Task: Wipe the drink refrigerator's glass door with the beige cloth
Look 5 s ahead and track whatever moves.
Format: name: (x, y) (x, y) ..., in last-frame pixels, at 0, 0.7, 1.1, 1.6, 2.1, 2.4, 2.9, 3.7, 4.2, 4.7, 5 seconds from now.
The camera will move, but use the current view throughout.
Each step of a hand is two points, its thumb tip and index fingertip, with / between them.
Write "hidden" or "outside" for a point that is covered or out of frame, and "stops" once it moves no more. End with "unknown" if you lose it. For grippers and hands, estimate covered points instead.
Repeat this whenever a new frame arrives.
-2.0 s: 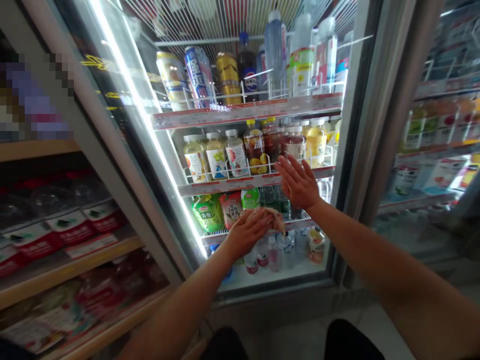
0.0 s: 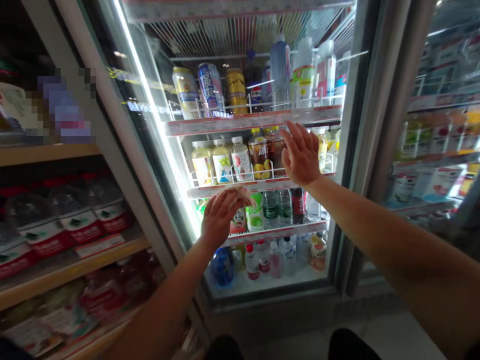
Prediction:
beige cloth: (238, 198) (258, 203) (245, 188) (260, 194) (259, 193) (244, 158) (253, 160) (243, 110) (242, 115) (235, 126) (233, 131)
left hand: (231, 211)/(243, 202) (247, 208)/(257, 203) (250, 200)/(249, 196) (254, 203)/(265, 200) (257, 201)/(267, 195) (239, 174)/(251, 159) (244, 172)/(260, 161) (239, 130)/(252, 111) (236, 137)/(251, 118) (233, 147)/(253, 130) (227, 149)/(247, 133)

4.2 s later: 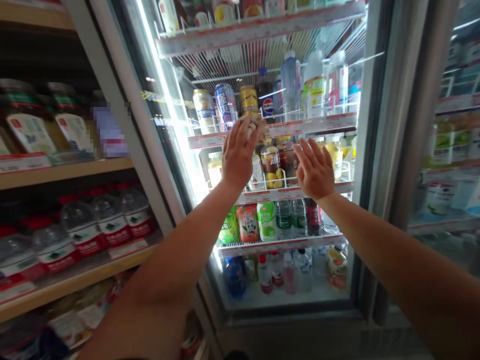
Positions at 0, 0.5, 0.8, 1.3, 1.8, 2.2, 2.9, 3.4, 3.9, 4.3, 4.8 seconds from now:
beige cloth: (253, 128) (247, 138) (245, 143) (246, 144) (250, 153) (248, 158) (247, 190) (236, 174) (254, 167) (264, 163) (259, 168)
left hand: (248, 148)/(263, 130) (246, 157)/(264, 142) (240, 160)/(259, 144) (241, 161)/(256, 145) (244, 166)/(261, 152) (241, 174)/(256, 160) (242, 199)/(257, 190) (232, 188)/(245, 176) (243, 178)/(262, 168) (249, 176)/(262, 166) (251, 185)/(249, 169)
right hand: (300, 166)/(293, 143) (300, 167)/(293, 145) (301, 167)/(294, 145) (301, 167)/(294, 147) (301, 167)/(293, 145) (300, 168)/(293, 144) (301, 169)/(294, 145) (300, 169)/(294, 145) (300, 169)/(294, 146) (287, 175)/(278, 152) (251, 197)/(247, 193)

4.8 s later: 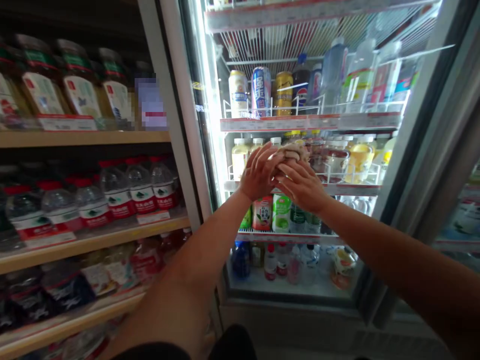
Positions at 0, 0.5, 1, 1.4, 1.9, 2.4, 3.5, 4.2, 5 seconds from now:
beige cloth: (291, 157) (302, 153) (302, 145) (311, 140) (305, 142) (299, 157) (312, 127) (323, 135) (313, 157)
left hand: (280, 173)/(282, 156) (269, 164)/(267, 141) (270, 163)/(266, 143) (269, 164)/(266, 143) (269, 167)/(267, 146) (275, 171)/(267, 150) (275, 172)/(267, 149) (273, 171)/(267, 150) (269, 170)/(267, 149)
right hand: (278, 184)/(274, 180) (300, 161)/(287, 157) (291, 154)/(284, 152) (293, 157)/(281, 143) (289, 156)/(280, 141) (286, 162)/(271, 150) (291, 139)/(281, 120) (303, 152)/(295, 132) (299, 172)/(289, 156)

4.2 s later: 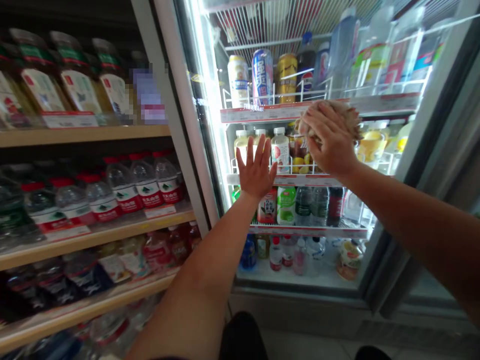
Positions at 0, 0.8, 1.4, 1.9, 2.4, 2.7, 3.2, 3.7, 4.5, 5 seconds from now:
beige cloth: (331, 122) (320, 146) (303, 186) (295, 197) (308, 151) (297, 160) (303, 115) (267, 144) (271, 132) (268, 123)
left hand: (276, 163)/(270, 140) (273, 162)/(269, 140) (273, 162)/(270, 139) (272, 163)/(269, 140) (273, 163)/(270, 140) (273, 163)/(270, 140) (274, 162)/(270, 140) (274, 165)/(273, 148) (269, 139)/(277, 118) (275, 140)/(287, 121)
right hand: (309, 141)/(299, 119) (304, 163)/(293, 146) (295, 198)/(280, 189) (290, 209)/(274, 205) (300, 166)/(282, 155) (291, 167)/(273, 155) (292, 128)/(276, 107) (275, 152)/(259, 124) (319, 145)/(312, 122) (320, 146)/(314, 122)

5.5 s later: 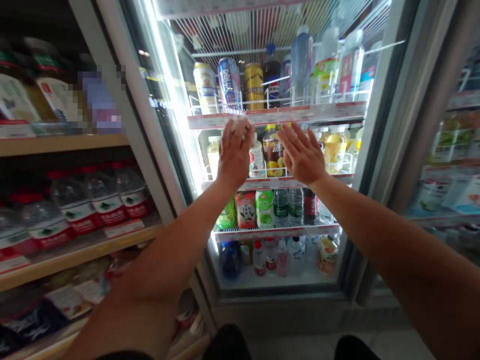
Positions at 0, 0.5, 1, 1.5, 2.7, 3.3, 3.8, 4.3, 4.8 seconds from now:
beige cloth: (239, 133) (253, 153) (248, 163) (228, 144) (252, 164) (217, 118) (209, 106) (245, 130) (251, 176)
left hand: (243, 146)/(255, 125) (247, 162)/(266, 149) (241, 173)/(262, 164) (227, 160)/(243, 147) (246, 173)/(265, 170) (226, 139)/(240, 122) (218, 125)/(228, 101) (245, 145)/(260, 128) (245, 182)/(262, 180)

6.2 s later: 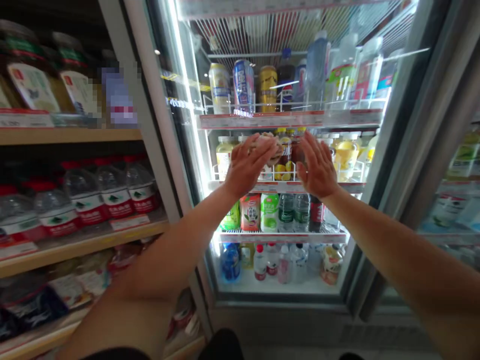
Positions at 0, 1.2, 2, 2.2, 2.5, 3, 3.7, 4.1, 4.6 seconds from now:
beige cloth: (268, 148) (289, 148) (280, 156) (274, 179) (276, 153) (266, 160) (261, 145) (267, 151) (283, 142)
left hand: (261, 162)/(281, 148) (241, 171)/(237, 148) stops
right hand: (298, 165)/(303, 138) (288, 165)/(273, 151) (275, 173)/(262, 168) (269, 188)/(253, 182) (272, 167)/(258, 150) (263, 167)/(243, 156) (257, 151)/(236, 132) (263, 155)/(242, 143) (277, 156)/(258, 144)

